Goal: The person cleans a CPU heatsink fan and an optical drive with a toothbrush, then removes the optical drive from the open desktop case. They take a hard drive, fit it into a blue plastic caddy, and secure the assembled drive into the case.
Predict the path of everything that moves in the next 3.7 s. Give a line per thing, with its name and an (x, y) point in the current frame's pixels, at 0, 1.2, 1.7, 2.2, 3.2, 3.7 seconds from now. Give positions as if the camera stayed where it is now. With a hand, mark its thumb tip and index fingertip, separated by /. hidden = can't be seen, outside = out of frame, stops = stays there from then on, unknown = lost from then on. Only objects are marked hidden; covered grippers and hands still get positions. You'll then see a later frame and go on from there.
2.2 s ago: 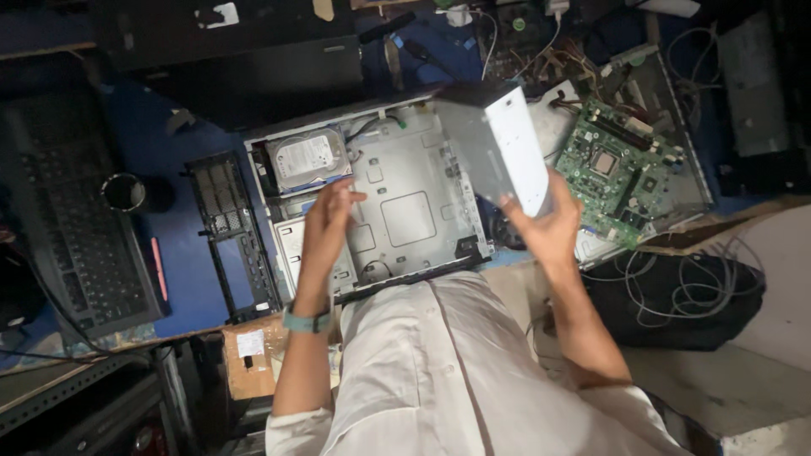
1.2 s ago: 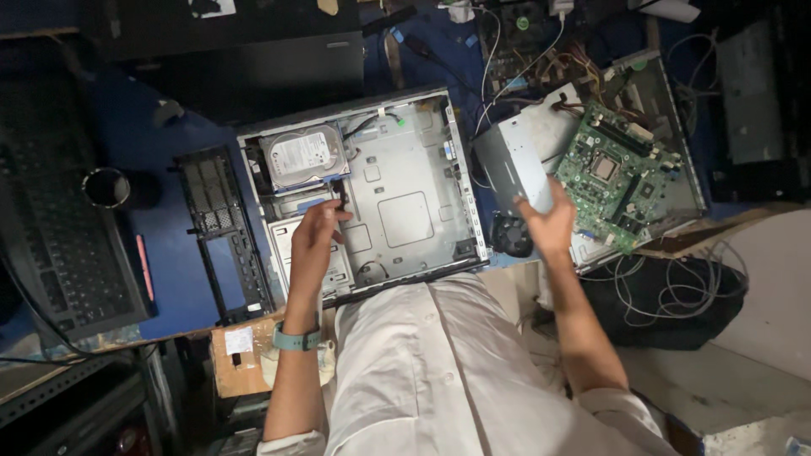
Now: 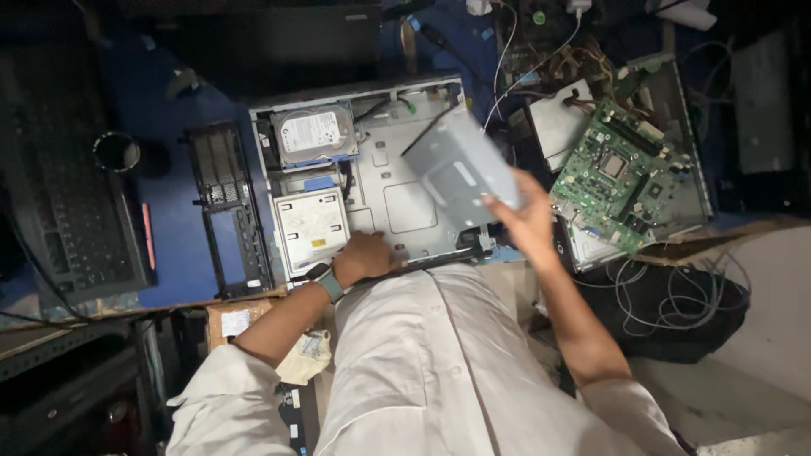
silver optical drive: (461, 167) (406, 189) stops
left hand: (405, 264)/(380, 259) (299, 161)/(303, 154) (377, 151)/(375, 149) (439, 213)/(441, 200) (439, 186)/(440, 183) (402, 209)/(403, 194)
right hand: (487, 199)/(499, 172) (388, 219)/(385, 195) (373, 252)/(376, 236) (377, 250)/(347, 215) (385, 251)/(344, 218) (416, 203)/(414, 190)

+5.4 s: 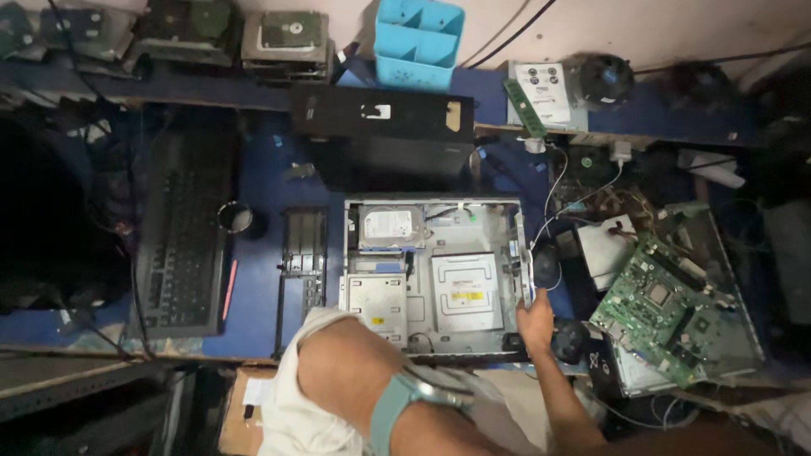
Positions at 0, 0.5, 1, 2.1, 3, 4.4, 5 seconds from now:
right hand: (521, 294)/(535, 282) (521, 293)/(533, 286) (518, 285)/(534, 276) (418, 228)/(419, 220) (397, 234)/(405, 223) (391, 201)/(394, 206) (399, 203)/(404, 205)

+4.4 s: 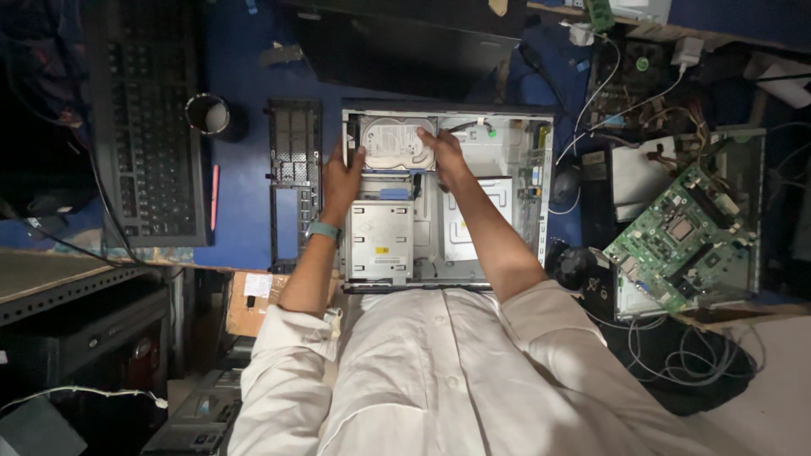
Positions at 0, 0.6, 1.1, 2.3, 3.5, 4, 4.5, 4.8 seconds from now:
hard drive in blue plastic caddy: (397, 143) (397, 142) (397, 142) (398, 138) (399, 145) (457, 190) (439, 204) (436, 215)
left hand: (376, 121)/(357, 102) (376, 122)/(356, 104) (400, 146)/(328, 95) (402, 149)/(381, 134) (373, 126)/(362, 111) (384, 191)/(409, 189) (410, 219)/(406, 187) (403, 210)/(401, 175)
right hand: (399, 102)/(400, 106) (407, 103)/(412, 103) (409, 100)/(429, 100) (405, 158)/(421, 129) (420, 129)/(414, 134) (483, 203)/(473, 193) (467, 226)/(467, 200) (467, 247)/(475, 224)

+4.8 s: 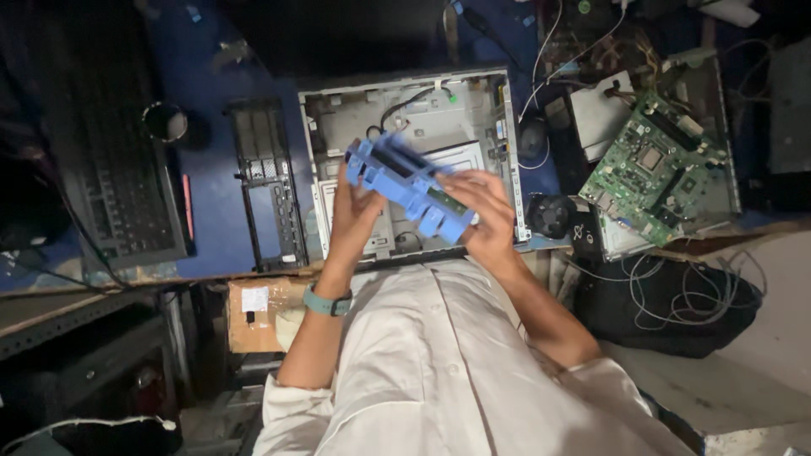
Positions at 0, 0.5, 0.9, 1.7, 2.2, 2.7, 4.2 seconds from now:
hard drive in blue plastic caddy: (409, 187) (436, 169) (440, 188) (431, 191) (427, 193) (444, 146) (420, 167)
left hand: (376, 188)/(371, 157) (409, 193)/(396, 153) (422, 181)/(410, 157) (419, 173)/(401, 144) (431, 191)/(396, 140) (435, 145)/(407, 86) (382, 163)/(420, 128)
right hand: (446, 214)/(449, 189) (465, 222)/(493, 169) (464, 189)/(470, 150) (456, 189)/(463, 172) (444, 199)/(454, 179) (457, 148)/(471, 95) (464, 185)/(476, 160)

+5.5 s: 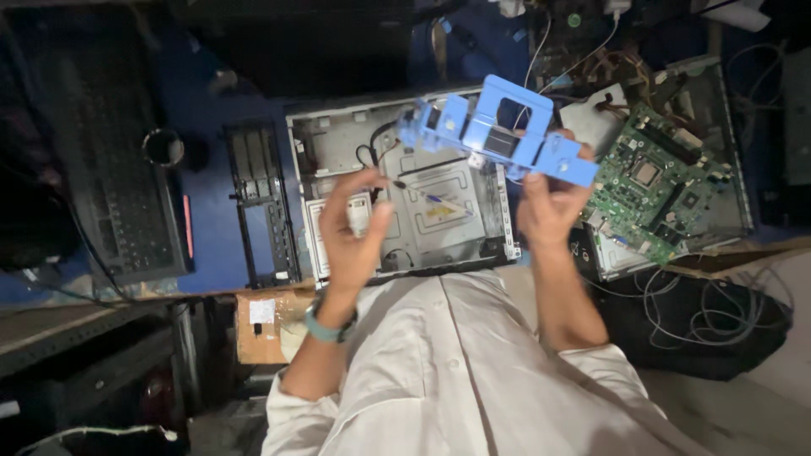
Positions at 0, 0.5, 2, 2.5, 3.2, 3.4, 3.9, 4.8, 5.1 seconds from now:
hard drive in blue plastic caddy: (498, 137) (476, 188) (490, 214) (486, 215) (463, 219) (463, 215) (461, 170) (420, 171) (427, 181)
left hand: (405, 204)/(377, 153) (442, 236)/(414, 181) (416, 269)/(436, 217) (413, 240)/(427, 215) (432, 255)/(424, 202) (425, 261)/(431, 184) (471, 243)/(419, 146) (433, 192)/(408, 142) (442, 196)/(421, 147)
right hand: (523, 176)/(553, 148) (509, 200)/(534, 164) (525, 218)/(549, 182) (521, 225)/(554, 195) (503, 227)/(523, 198) (508, 206)/(520, 174) (492, 175)/(473, 156) (474, 206)/(476, 153) (448, 203)/(454, 143)

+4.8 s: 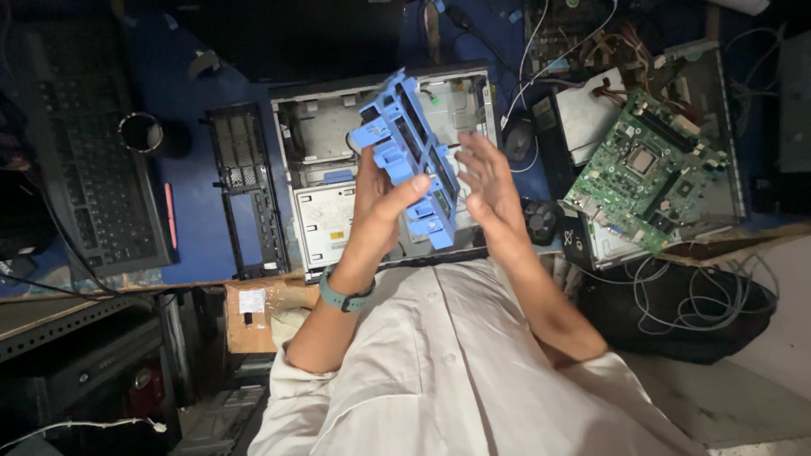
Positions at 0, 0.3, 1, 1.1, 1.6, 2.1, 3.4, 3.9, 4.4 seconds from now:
hard drive in blue plastic caddy: (412, 158) (419, 169) (432, 170) (431, 172) (444, 159) (446, 158) (428, 213) (428, 234) (436, 227)
left hand: (426, 181)/(400, 128) (435, 185)/(413, 134) (447, 190)/(410, 117) (451, 189)/(420, 122) (456, 183)/(425, 122) (451, 184)/(416, 151) (383, 201)/(385, 155) (393, 251)/(368, 225) (396, 255)/(386, 254)
right hand: (467, 195)/(470, 140) (441, 192)/(447, 129) (449, 192)/(467, 154) (449, 191)/(468, 154) (447, 205)/(473, 156) (445, 205)/(477, 154) (482, 197)/(481, 168) (490, 264)/(489, 240) (504, 260)/(508, 253)

